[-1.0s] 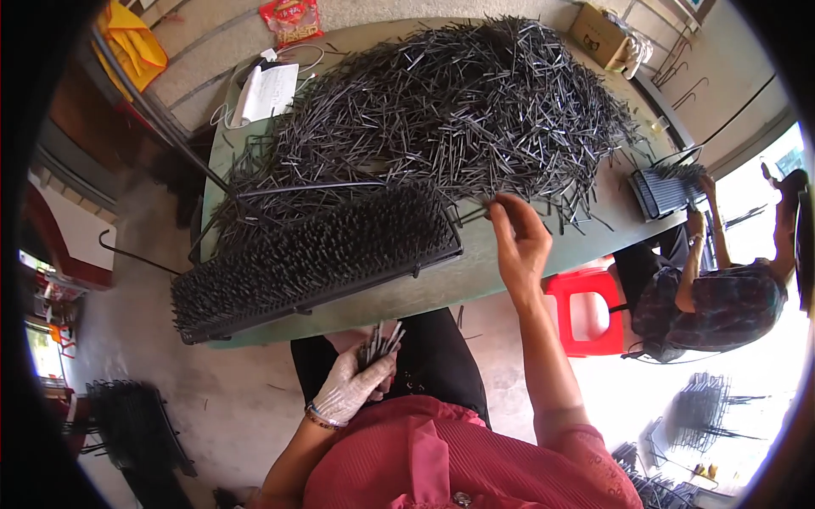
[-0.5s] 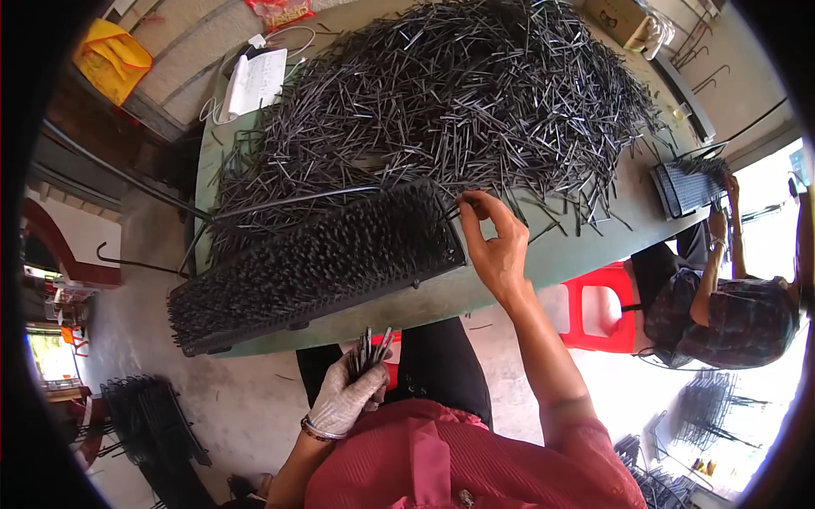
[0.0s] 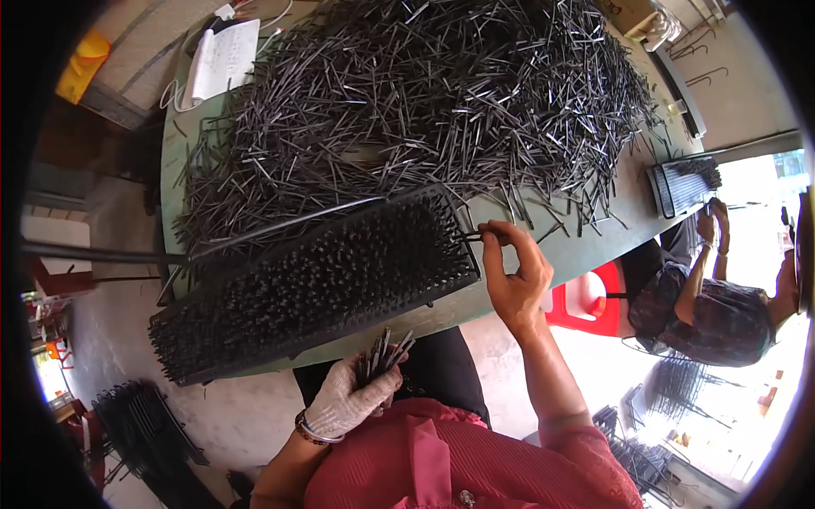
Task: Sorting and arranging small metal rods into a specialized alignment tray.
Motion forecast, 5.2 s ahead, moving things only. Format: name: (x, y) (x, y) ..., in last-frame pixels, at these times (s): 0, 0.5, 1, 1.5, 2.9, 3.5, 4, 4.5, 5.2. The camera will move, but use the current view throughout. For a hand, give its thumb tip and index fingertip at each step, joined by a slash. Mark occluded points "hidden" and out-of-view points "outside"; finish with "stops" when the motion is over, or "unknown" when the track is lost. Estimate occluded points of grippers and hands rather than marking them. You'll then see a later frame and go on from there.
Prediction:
bundle of thin metal rods: (379, 360) (367, 356) (350, 381) (373, 374) (359, 395) (359, 392) (359, 380) (375, 371) (352, 299)
left hand: (399, 374)/(399, 361) (382, 372)/(384, 365) (368, 400)/(367, 386) (393, 392)/(389, 379) (380, 415)/(379, 400) (378, 415)/(374, 394) (374, 397)/(378, 390) (393, 393)/(395, 385) (373, 301)/(376, 297)
right hand: (488, 236)/(493, 223) (473, 255)/(474, 240) (464, 261)/(465, 243) (455, 268)/(456, 245) (462, 255)/(466, 238) (476, 257)/(478, 239) (468, 265)/(472, 246) (462, 270)/(463, 251) (463, 263)/(465, 251)

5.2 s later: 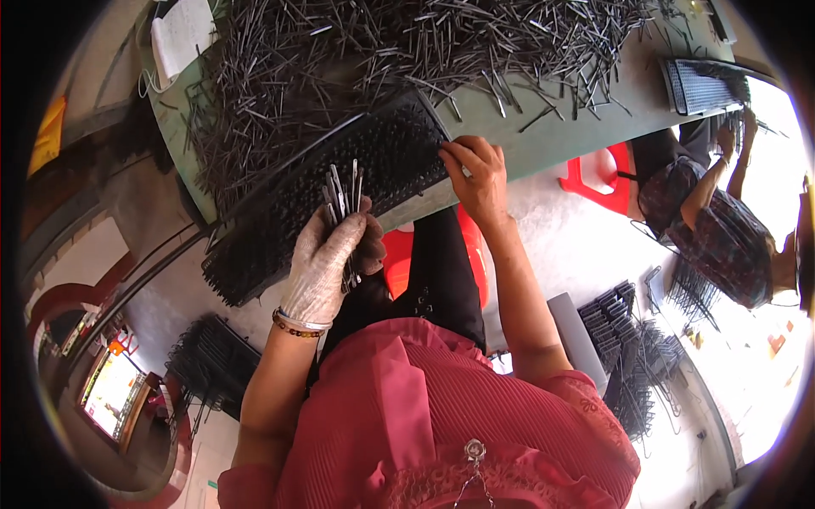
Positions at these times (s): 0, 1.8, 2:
bundle of thin metal rods: (344, 214) (363, 233) hidden
left hand: (357, 214)/(364, 205) (374, 235)/(383, 223) unknown
right hand: (446, 155)/(446, 145) (452, 147)/(452, 138) (470, 140)/(468, 127)

